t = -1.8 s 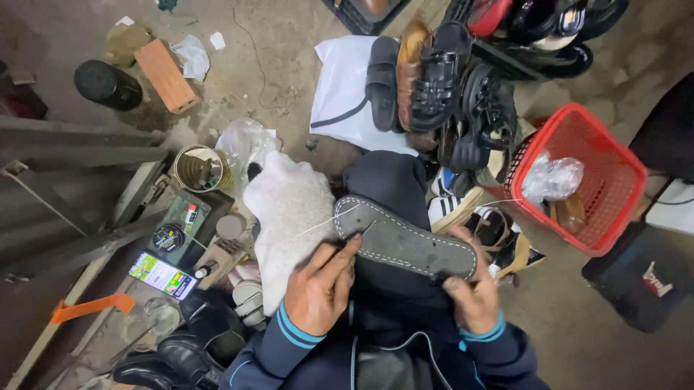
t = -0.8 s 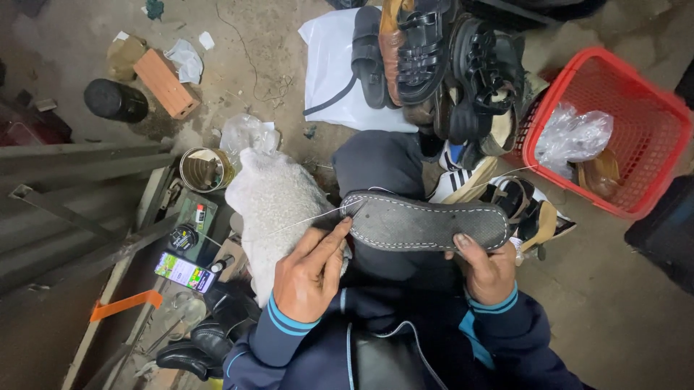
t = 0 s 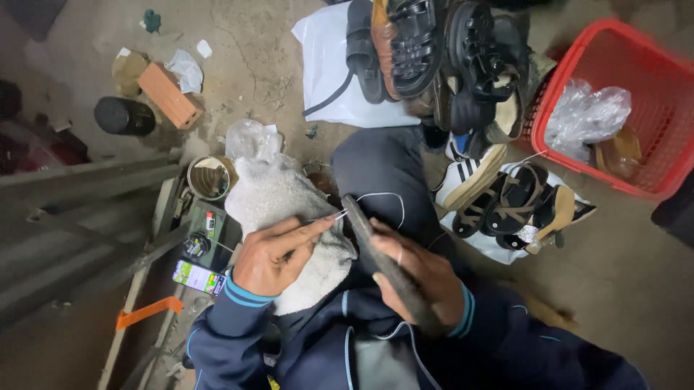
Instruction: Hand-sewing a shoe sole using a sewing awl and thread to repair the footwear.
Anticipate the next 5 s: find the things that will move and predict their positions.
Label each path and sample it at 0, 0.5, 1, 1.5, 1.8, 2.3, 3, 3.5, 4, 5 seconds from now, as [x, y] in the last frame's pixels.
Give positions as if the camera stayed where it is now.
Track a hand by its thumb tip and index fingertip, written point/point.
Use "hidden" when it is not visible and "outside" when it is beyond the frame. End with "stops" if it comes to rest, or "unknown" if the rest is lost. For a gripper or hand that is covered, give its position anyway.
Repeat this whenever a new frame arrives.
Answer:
dark gray stitched shoe sole: [388, 265] [352, 289] [339, 288] [340, 272] [338, 267] [340, 271] [341, 270] [336, 267] [337, 244] [375, 236]
thin metal sewing awl: [329, 220] [318, 231] [311, 237] [309, 224] [305, 222] [308, 224] [281, 248] [302, 243] [309, 234] [324, 214]
white sewing thread: [390, 196] [373, 211] [335, 221] [337, 212] [333, 217] [342, 217] [346, 232] [346, 232] [333, 213] [363, 202]
left hand: [309, 246]/[330, 220] [309, 245]/[317, 229] [305, 238]/[315, 237] [305, 222]/[309, 226] [299, 217]/[305, 222] [316, 227]/[308, 223] [305, 247]/[281, 264] [300, 241]/[300, 228] [309, 231]/[306, 238] [313, 203]/[307, 182]
right hand: [379, 276]/[376, 242] [372, 302]/[351, 258] [347, 220]/[344, 206] [357, 223]/[342, 213] [343, 228]/[326, 205] [368, 219]/[349, 212] [379, 252]/[364, 250] [357, 330]/[359, 255] [355, 288]/[337, 244] [415, 258]/[398, 219]

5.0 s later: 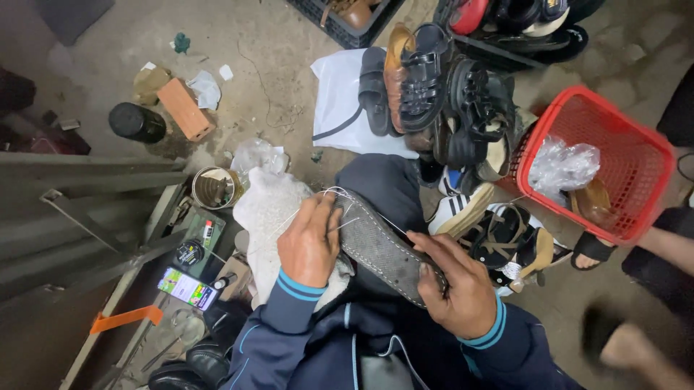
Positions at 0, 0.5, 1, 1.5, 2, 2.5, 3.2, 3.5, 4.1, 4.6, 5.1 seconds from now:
dark gray stitched shoe sole: [390, 249] [389, 247] [365, 242] [341, 266] [346, 256] [351, 255] [362, 257] [400, 238] [417, 231] [418, 233] [388, 265]
thin metal sewing awl: [344, 224] [350, 223] [235, 263] [278, 242] [315, 224] [324, 236] [342, 237] [313, 236] [353, 213] [357, 212] [341, 222]
white sewing thread: [382, 217] [384, 217] [236, 251] [368, 218] [344, 199] [353, 217] [360, 219] [333, 207] [315, 215] [316, 216] [369, 211]
left hand: [335, 213]/[332, 194] [337, 211]/[338, 188] [197, 274]/[215, 275] [127, 302]/[130, 298] [308, 214]/[305, 200] [324, 227]/[327, 214] [334, 225]/[332, 212] [327, 229]/[319, 207] [344, 236]/[354, 217] [345, 233]/[357, 218] [312, 245]/[337, 224]
right hand: [425, 273]/[413, 235] [423, 271]/[413, 233] [395, 265]/[386, 226] [416, 234]/[426, 229] [357, 212]/[352, 191] [377, 302]/[369, 243] [359, 348]/[376, 251] [420, 267]/[414, 264] [454, 242]/[443, 251] [459, 245]/[449, 251] [383, 289]/[380, 243]

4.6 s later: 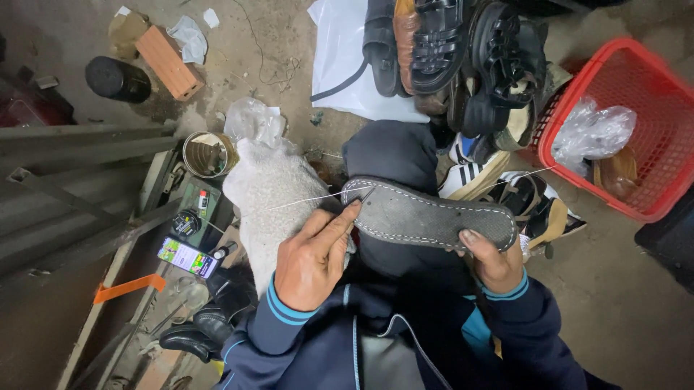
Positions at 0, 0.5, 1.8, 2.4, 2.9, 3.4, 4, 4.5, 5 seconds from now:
dark gray stitched shoe sole: [428, 218] [395, 260] [353, 280] [345, 273] [347, 270] [345, 272] [370, 257] [384, 244] [395, 243]
thin metal sewing awl: [361, 200] [344, 211] [328, 231] [317, 221] [276, 246] [317, 240] [334, 228] [332, 232] [348, 207]
white sewing thread: [317, 198] [376, 200] [356, 238] [349, 217] [348, 223] [351, 249] [357, 213] [380, 215] [390, 210]
left hand: [348, 225]/[362, 207] [312, 236]/[339, 214] [327, 228]/[333, 228] [325, 224]/[316, 225] [311, 247]/[274, 260] [319, 238]/[316, 228] [332, 229]/[332, 220] [331, 221]/[324, 241] [344, 204]/[343, 204]
right hand: [473, 233]/[461, 238] [389, 285]/[387, 239] [375, 259]/[363, 259] [365, 225]/[353, 192] [362, 236]/[353, 229] [358, 377]/[380, 322] [380, 298]/[383, 242] [406, 268]/[406, 208] [428, 258]/[438, 203]

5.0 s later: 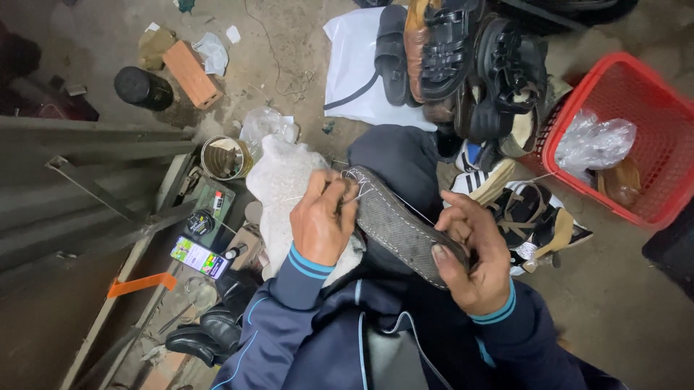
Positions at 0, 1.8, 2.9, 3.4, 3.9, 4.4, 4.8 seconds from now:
dark gray stitched shoe sole: [403, 231] [354, 239] [361, 234] [369, 231] [419, 219] [434, 214] [434, 214]
thin metal sewing awl: [358, 197] [328, 207] [341, 226] [346, 224] [314, 207] [367, 194] [372, 196]
white sewing thread: [399, 199] [402, 190] [368, 203] [387, 234] [393, 170] [412, 167] [413, 166]
left hand: [355, 194]/[353, 194] [318, 199]/[320, 204] [337, 220]/[340, 194] [342, 216]/[343, 197] [317, 212]/[318, 194] [354, 224]/[367, 200] [356, 222]/[372, 202]
right hand: [436, 244]/[446, 192] [687, 250]/outside [402, 324]/[380, 225] [392, 303]/[404, 263] [433, 238]/[430, 238] [455, 230]/[447, 242] [457, 227]/[447, 241]

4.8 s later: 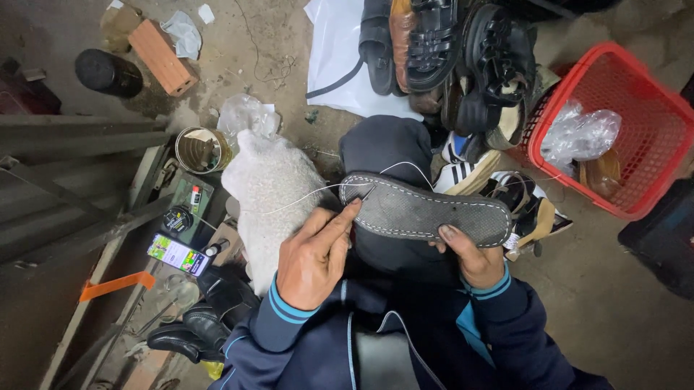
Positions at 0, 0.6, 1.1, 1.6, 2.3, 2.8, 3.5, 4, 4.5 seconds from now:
dark gray stitched shoe sole: [425, 213] [419, 225] [380, 250] [345, 268] [349, 266] [350, 264] stops
thin metal sewing awl: [362, 197] [357, 195] [344, 199] [322, 216] [326, 220] [323, 220] [324, 224] [269, 252] [302, 233]
white sewing thread: [403, 164] [392, 174] [367, 221] [393, 190] [358, 206] [352, 219] [348, 223] [344, 216] [354, 231]
left hand: [346, 225]/[362, 204] [329, 226]/[357, 204] [317, 223]/[343, 201] [299, 240]/[319, 217] [328, 223]/[325, 223] [327, 222]/[324, 224] [331, 227]/[322, 227] [302, 257]/[261, 270] [311, 238]/[300, 224]
right hand: [448, 226]/[438, 240] [417, 246]/[420, 211] [378, 278]/[375, 229] [503, 186]/[508, 170] [365, 222]/[358, 202] [366, 236]/[361, 232] [361, 226]/[335, 203] [363, 225]/[345, 211] [387, 299]/[397, 293]

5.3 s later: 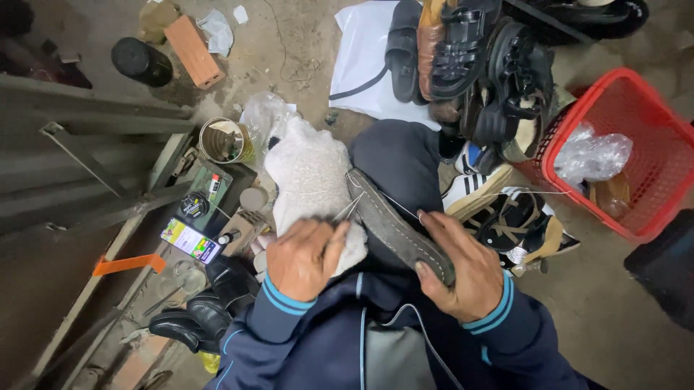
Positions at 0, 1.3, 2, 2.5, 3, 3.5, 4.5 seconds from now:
dark gray stitched shoe sole: [399, 230] [357, 235] [358, 231] [364, 231] [380, 226] [414, 209] [425, 212]
thin metal sewing awl: [346, 218] hidden [336, 201] [345, 217] [368, 220] [338, 195] [379, 191]
white sewing thread: [395, 205] [400, 205] [362, 186] [368, 193] [396, 236] [410, 177] [419, 180]
left hand: [344, 227]/[328, 245] [78, 271]/[97, 273] [329, 197]/[332, 191] [344, 205]/[339, 200] [356, 213]/[353, 193] [343, 202]/[346, 187] [360, 217]/[378, 201]
right hand: [419, 268]/[424, 217] [467, 258]/[454, 216] [367, 188]/[370, 188] [362, 319]/[382, 209] [394, 304]/[407, 248] [440, 226]/[440, 246] [463, 226]/[461, 249]

